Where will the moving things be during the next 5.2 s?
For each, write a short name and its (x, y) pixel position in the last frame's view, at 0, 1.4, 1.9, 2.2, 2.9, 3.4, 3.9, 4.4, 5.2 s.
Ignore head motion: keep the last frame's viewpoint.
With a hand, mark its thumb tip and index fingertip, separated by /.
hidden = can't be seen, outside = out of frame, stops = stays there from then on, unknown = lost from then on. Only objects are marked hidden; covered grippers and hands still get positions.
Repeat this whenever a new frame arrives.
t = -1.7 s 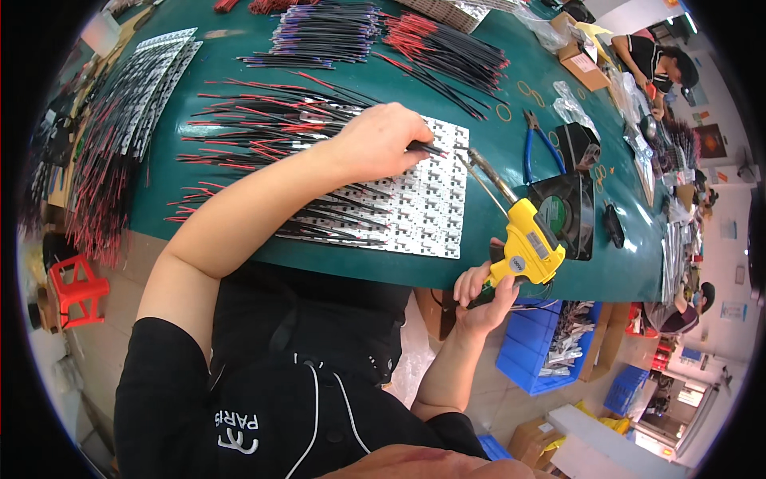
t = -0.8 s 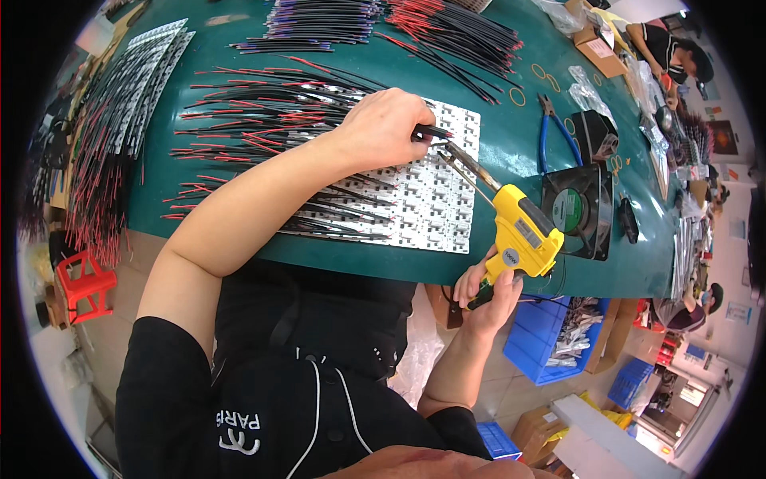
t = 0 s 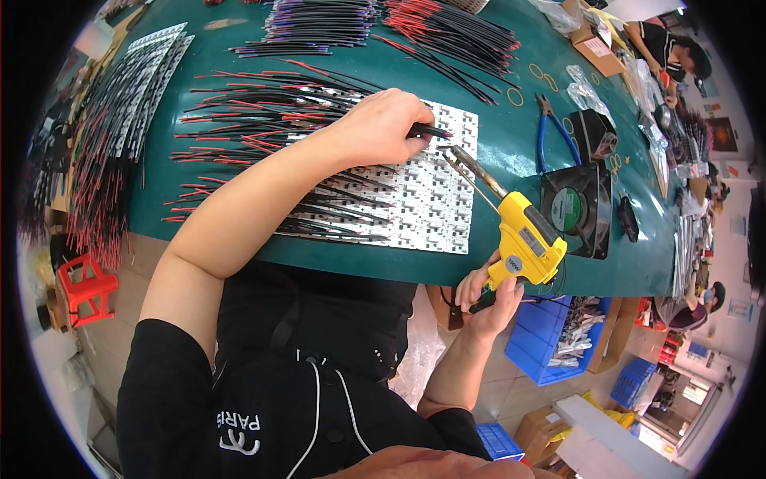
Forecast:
yellow soldering gun: (522, 230) (533, 240) (518, 248) (512, 245) (505, 244) (512, 252) (507, 246) (510, 248) (503, 254)
bunch of black and red wires: (424, 129) (416, 130) (419, 151) (417, 149) (417, 149) (415, 146) (415, 144) (414, 141) (415, 148)
left hand: (419, 142)/(420, 129) (414, 134)/(424, 123) (415, 162)/(409, 149) (412, 162)/(406, 148) (410, 164)/(405, 149) (411, 160)/(406, 147) stops
right hand: (512, 276)/(493, 255) (524, 285)/(502, 246) (511, 294)/(489, 258) (499, 291)/(484, 269) (489, 290)/(481, 268) (496, 299)/(485, 271) (491, 292)/(480, 269) (493, 296)/(483, 271) (485, 301)/(478, 279)

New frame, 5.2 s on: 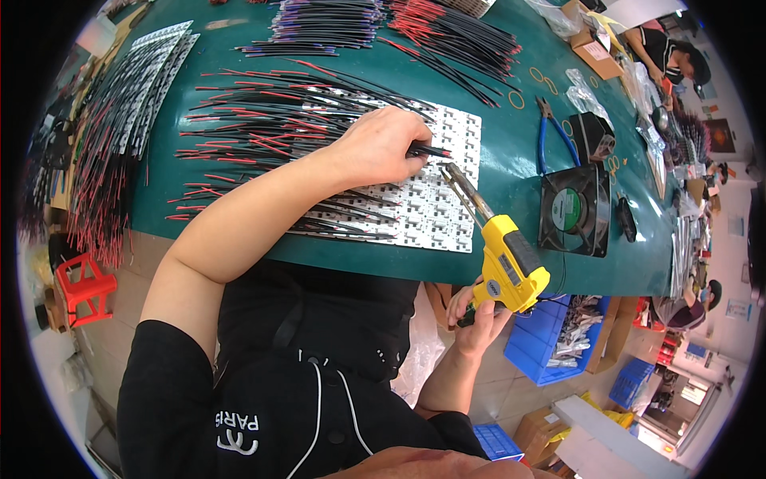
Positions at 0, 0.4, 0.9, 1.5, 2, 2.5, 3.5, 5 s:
yellow soldering gun: (506, 253) (520, 262) (549, 289) (519, 277) (517, 281) (504, 277) (506, 272) (493, 273)
bunch of black and red wires: (421, 150) (422, 149) (427, 123) (421, 153) (424, 158) (425, 167) stops
left hand: (420, 161)/(416, 146) (421, 160)/(418, 145) (429, 134)/(430, 126) (428, 171)/(428, 157) (428, 167)/(433, 157) (423, 177)/(424, 162) stops
right hand: (490, 298)/(482, 278) (501, 307)/(494, 267) (524, 329)/(516, 278) (490, 323)/(487, 281) (485, 321)/(486, 283) (470, 318)/(470, 295) (471, 311)/(479, 277) (463, 312)/(466, 294)

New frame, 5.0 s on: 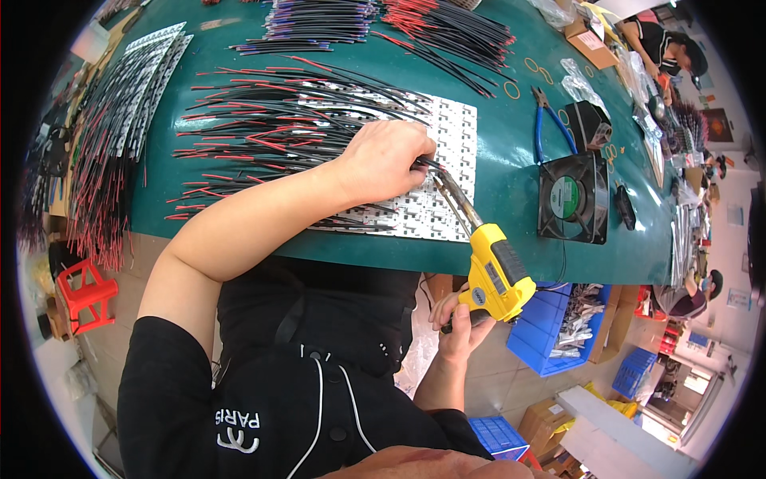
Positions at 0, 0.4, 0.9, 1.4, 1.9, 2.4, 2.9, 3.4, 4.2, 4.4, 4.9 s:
yellow soldering gun: (493, 262) (515, 270) (516, 279) (503, 278) (510, 282) (502, 276) (497, 274) (509, 279) (499, 282) (504, 284) (490, 279)
bunch of black and red wires: (424, 160) (425, 159) (421, 146) (421, 171) (419, 167) (423, 175) stops
left hand: (420, 169)/(422, 158) (421, 167)/(424, 152) (426, 157)/(428, 145) (414, 179)/(415, 168) (415, 175)/(419, 163) (413, 185)/(413, 171) stops
right hand: (464, 302)/(467, 284) (483, 309)/(486, 275) (483, 317)/(487, 283) (472, 319)/(474, 284) (475, 322)/(479, 294) (466, 318)/(471, 297) (467, 314)/(467, 293) (479, 318)/(481, 288) (468, 320)/(475, 292) (471, 322)/(479, 290) (462, 318)/(472, 287)

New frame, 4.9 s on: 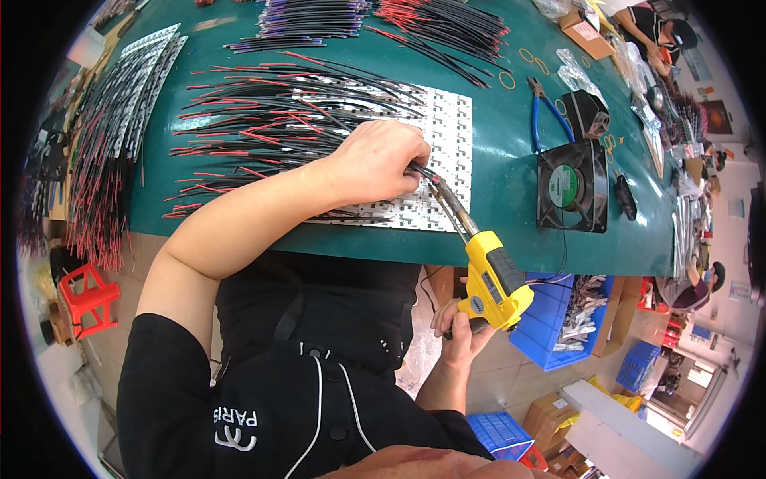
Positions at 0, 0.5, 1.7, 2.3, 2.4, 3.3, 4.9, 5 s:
yellow soldering gun: (490, 271) (512, 278) (500, 283) (501, 282) (500, 282) (505, 282) (500, 281) (498, 278)
left hand: (409, 178)/(412, 164) (411, 172)/(415, 158) (408, 189)/(410, 179) stops
right hand: (461, 310)/(472, 279) (479, 316)/(486, 280) (467, 322)/(471, 289) (471, 323)/(473, 292) (469, 323)/(469, 297) (475, 324)/(479, 288) (472, 325)/(472, 298) (470, 323)/(470, 299)

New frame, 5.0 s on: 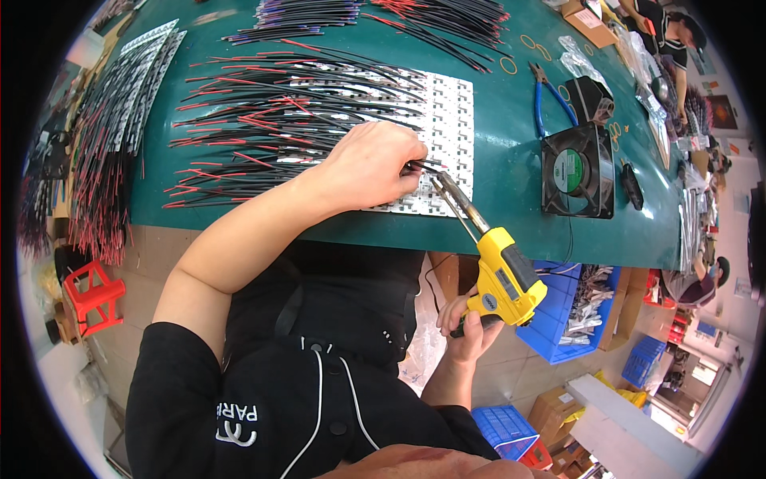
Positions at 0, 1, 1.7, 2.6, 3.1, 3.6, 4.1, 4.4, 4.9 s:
yellow soldering gun: (503, 266) (495, 274) (517, 284) (505, 290) (503, 287) (496, 282) (505, 290) (497, 286) (492, 285)
bunch of black and red wires: (418, 164) (421, 166) (409, 100) (403, 190) (413, 181) (421, 170) stops
left hand: (413, 176)/(409, 164) (412, 179)/(413, 168) (408, 111)/(426, 102) (405, 188)/(407, 181) (408, 184)/(412, 175) stops
right hand: (473, 312)/(474, 288) (466, 315)/(470, 292) (485, 325)/(489, 285) (472, 331)/(475, 300) (472, 329)/(474, 301) (464, 328)/(468, 301) (474, 332)/(482, 293) (467, 330)/(470, 305) (461, 328)/(468, 304)

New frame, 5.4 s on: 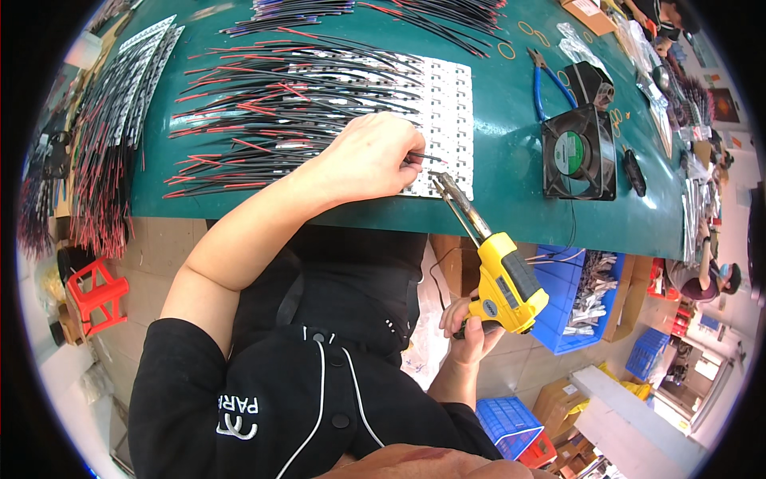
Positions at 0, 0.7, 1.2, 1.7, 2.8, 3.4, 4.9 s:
yellow soldering gun: (504, 273) (508, 273) (519, 276) (518, 277) (508, 279) (504, 275) (527, 273)
bunch of black and red wires: (420, 156) (421, 157) (413, 109) (406, 177) (412, 181) (419, 184) (396, 184)
left hand: (412, 167)/(409, 157) (412, 169)/(413, 157) (409, 119)/(426, 110) (410, 181)/(409, 175) (409, 183)/(407, 176) (410, 184)/(406, 176) (384, 187)/(386, 179)
right hand: (473, 315)/(476, 289) (477, 316)/(486, 274) (487, 318)/(491, 275) (486, 320)/(490, 276) (479, 324)/(480, 298) (478, 323)/(476, 301) (500, 319)/(496, 279)

